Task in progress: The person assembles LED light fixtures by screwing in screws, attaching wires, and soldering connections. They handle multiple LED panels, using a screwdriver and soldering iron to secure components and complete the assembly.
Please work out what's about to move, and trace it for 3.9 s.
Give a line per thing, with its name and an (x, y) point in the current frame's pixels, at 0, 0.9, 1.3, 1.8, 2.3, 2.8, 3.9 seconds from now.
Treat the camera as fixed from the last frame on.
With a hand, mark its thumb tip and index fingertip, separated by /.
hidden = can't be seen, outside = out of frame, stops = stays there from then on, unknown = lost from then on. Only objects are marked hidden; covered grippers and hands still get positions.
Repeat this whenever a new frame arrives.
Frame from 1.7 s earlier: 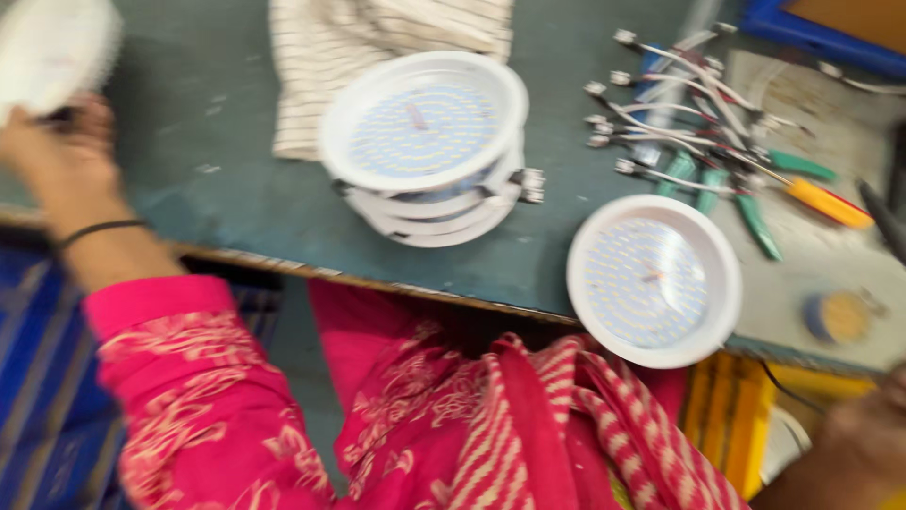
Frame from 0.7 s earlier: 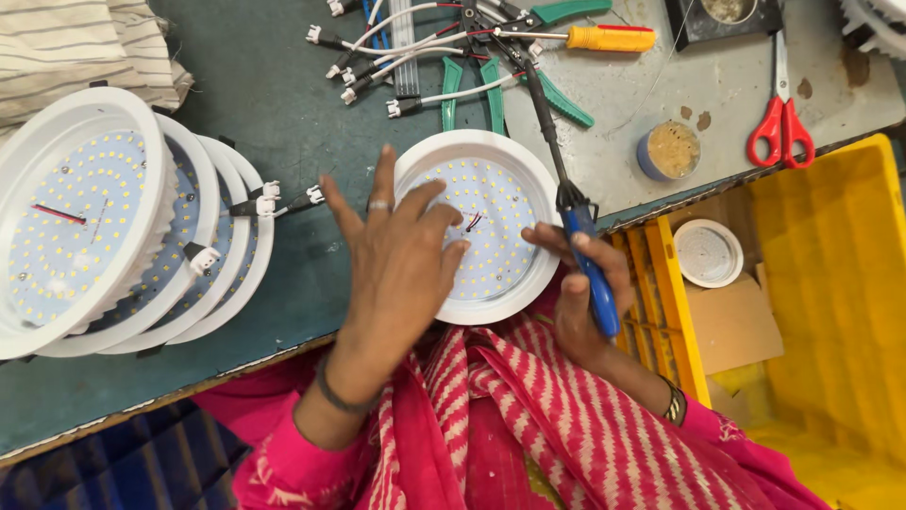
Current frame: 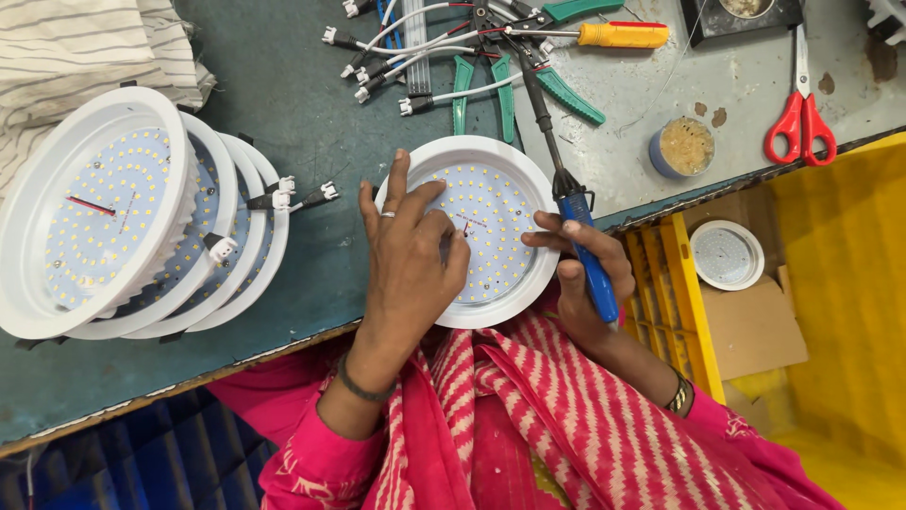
blue soldering iron: (571, 201) (801, 123) (717, 138) (590, 204) (651, 193) (775, 150) (694, 212)
round white LED light fixture: (470, 231) (469, 234) (489, 254) (478, 255) (479, 254) (480, 250) (486, 258)
small blue tin of flux: (682, 147) (690, 158) (618, 212) (541, 249) (582, 230) (682, 168) (682, 160)
left hand: (455, 232)/(448, 233) (475, 247)/(466, 239) (473, 271)/(475, 268) (471, 269)/(467, 266) (476, 264)/(469, 260) stops
right hand: (569, 268)/(571, 224) (667, 185)/(763, 137) (585, 254)/(685, 200) (520, 276)/(553, 254) (554, 260)/(608, 235) (642, 191)/(719, 172) (722, 216)/(718, 207)

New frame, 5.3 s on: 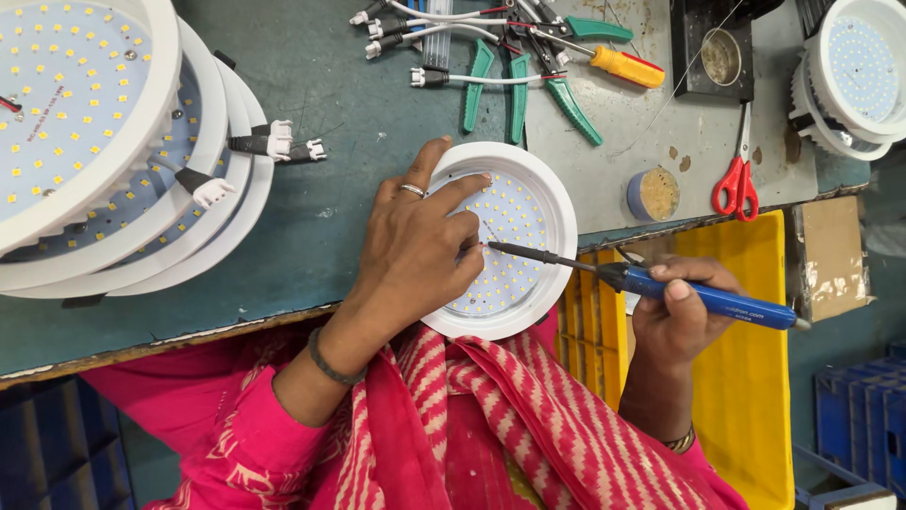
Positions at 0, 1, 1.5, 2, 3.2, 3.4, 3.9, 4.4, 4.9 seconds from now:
blue soldering iron: (634, 279) (630, 280) (637, 279) (701, 269) (697, 256) (713, 260) (801, 271) (822, 278) (710, 225)
round white LED light fixture: (484, 241) (484, 240) (483, 240) (498, 234) (436, 74) (428, 85) outside (474, 165) (490, 201)
left hand: (469, 243)/(460, 247) (470, 246)/(461, 248) (468, 249)/(461, 249) (465, 270)/(466, 216) outside outside outside (565, 111)/(562, 86) (501, 215)/(495, 195)
right hand: (682, 282)/(677, 274) (674, 285)/(671, 272) (686, 285)/(682, 274) (751, 283)/(742, 270) (729, 275)/(724, 256) (753, 284)/(740, 258) (841, 319)/(818, 286) (866, 324)/(840, 282) (752, 270)/(740, 223)

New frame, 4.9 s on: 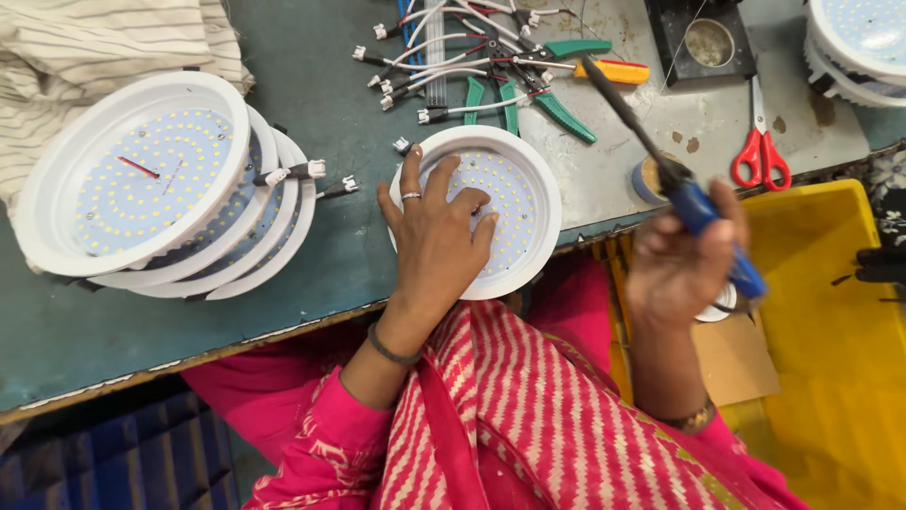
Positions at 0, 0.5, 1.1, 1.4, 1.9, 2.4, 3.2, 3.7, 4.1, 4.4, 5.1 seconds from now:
blue soldering iron: (685, 198) (574, 161) (600, 144) (735, 170) (738, 166) (649, 173) (577, 190) (625, 191) (702, 173) (737, 177) (750, 163)
round white LED light fixture: (476, 213) (469, 222) (474, 217) (470, 235) (492, 210) (489, 219) (484, 222) (488, 222) (488, 224) (491, 222) (496, 221)
small blue tin of flux: (651, 178) (651, 178) (651, 178) (651, 178) (662, 187) (576, 224) (529, 228) (560, 226) (611, 204) (645, 204) (662, 186)
left hand: (487, 223)/(479, 208) (458, 225)/(461, 216) (483, 229)/(476, 224) (475, 236)/(465, 232) (489, 219)/(479, 211) (489, 235)/(486, 228) stops
right hand: (731, 231)/(718, 191) (605, 212)/(599, 165) (621, 200)/(625, 153) (712, 221)/(734, 184) (638, 207)/(712, 170) (558, 257)/(623, 207) (519, 253)/(548, 219) (544, 251)/(591, 218) (587, 231)/(663, 202) (616, 226)/(703, 202) (646, 203)/(717, 178)

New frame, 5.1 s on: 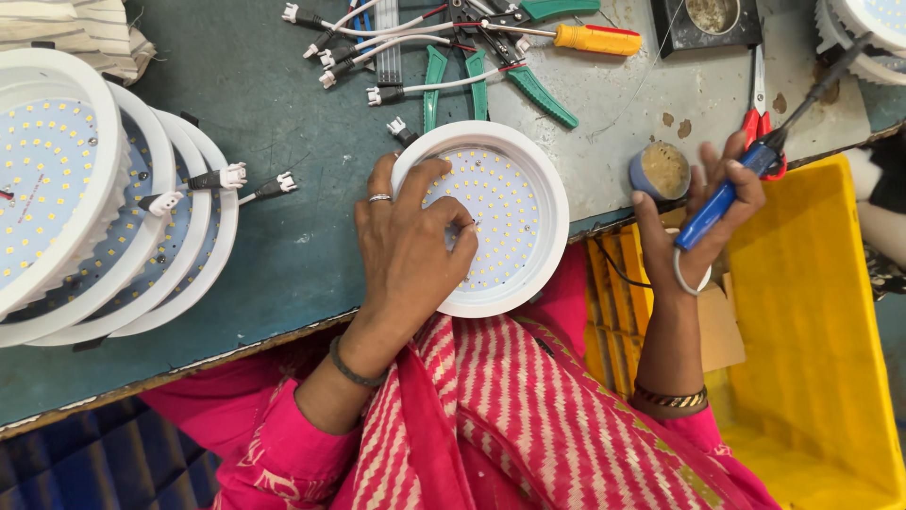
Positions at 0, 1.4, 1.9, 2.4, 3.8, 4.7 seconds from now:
blue soldering iron: (757, 159) (626, 259) (630, 260) (633, 265) (622, 262) (691, 248)
left hand: (466, 235)/(459, 228) (458, 235)/(449, 230) (457, 238)/(449, 234) (455, 239)/(450, 236) (455, 240)/(450, 235) (442, 229)/(447, 212)
right hand: (639, 196)/(721, 175) (664, 264)/(656, 253) (664, 264)/(656, 254) (667, 273)/(656, 261) (658, 269)/(648, 255) (742, 259)/(738, 245)

